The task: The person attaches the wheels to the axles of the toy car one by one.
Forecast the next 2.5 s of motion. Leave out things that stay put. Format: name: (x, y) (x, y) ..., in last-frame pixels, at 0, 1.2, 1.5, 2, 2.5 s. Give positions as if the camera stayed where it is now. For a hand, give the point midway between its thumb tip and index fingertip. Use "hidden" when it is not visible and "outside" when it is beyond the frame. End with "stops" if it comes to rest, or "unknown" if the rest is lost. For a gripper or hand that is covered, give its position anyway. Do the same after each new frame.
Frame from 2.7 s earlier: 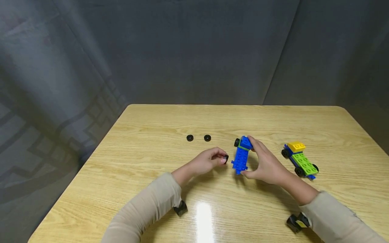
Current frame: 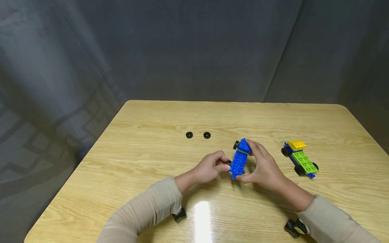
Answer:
blue toy car: (240, 159) (239, 152) (237, 149) (241, 144) hidden
small black toy wheel: (229, 165) (232, 163) (232, 160) (238, 158) hidden
left hand: (233, 168) (236, 165) (235, 163) (231, 159) unknown
right hand: (245, 160) (246, 149) (242, 158) (247, 155) unknown

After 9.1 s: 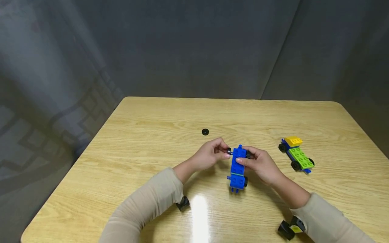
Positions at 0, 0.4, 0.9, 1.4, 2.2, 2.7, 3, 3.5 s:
blue toy car: (238, 169) (239, 168) (240, 169) (241, 165) (240, 160) (238, 154) (237, 153) hidden
small black toy wheel: (248, 155) (249, 155) (250, 156) (251, 151) (251, 147) (246, 141) (244, 139) hidden
small black toy wheel: (229, 151) (229, 151) (230, 153) (233, 148) (233, 146) (229, 141) (227, 140) hidden
left hand: (232, 155) (232, 156) (234, 157) (236, 152) (236, 147) (232, 142) (231, 140) unknown

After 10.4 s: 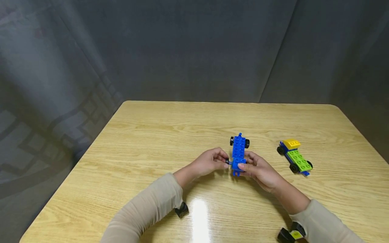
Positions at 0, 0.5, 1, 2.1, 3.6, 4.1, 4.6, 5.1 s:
blue toy car: (238, 154) (238, 154) (239, 155) (237, 152) (234, 163) (237, 162) (238, 162) hidden
small black toy wheel: (247, 143) (247, 142) (247, 144) (245, 140) (234, 147) (230, 149) (226, 152) hidden
small black toy wheel: (232, 141) (231, 140) (232, 142) (229, 140) (221, 157) (224, 162) (224, 166) hidden
small black toy wheel: (228, 162) (227, 161) (227, 162) (230, 162) (233, 175) (243, 175) (247, 171) hidden
left hand: (231, 164) (231, 165) (232, 166) (233, 164) (230, 148) (232, 152) (230, 155) unknown
right hand: (240, 160) (239, 162) (240, 164) (239, 161) (243, 170) (249, 165) (252, 159) unknown

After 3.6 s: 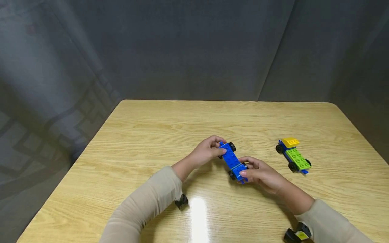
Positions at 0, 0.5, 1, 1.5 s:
small black toy wheel: (232, 146) (229, 148) (225, 151) hidden
small black toy wheel: (220, 156) (222, 161) (223, 166) hidden
small black toy wheel: (232, 175) (242, 174) (245, 170) hidden
right hand: (241, 169) (248, 164) (251, 158) unknown

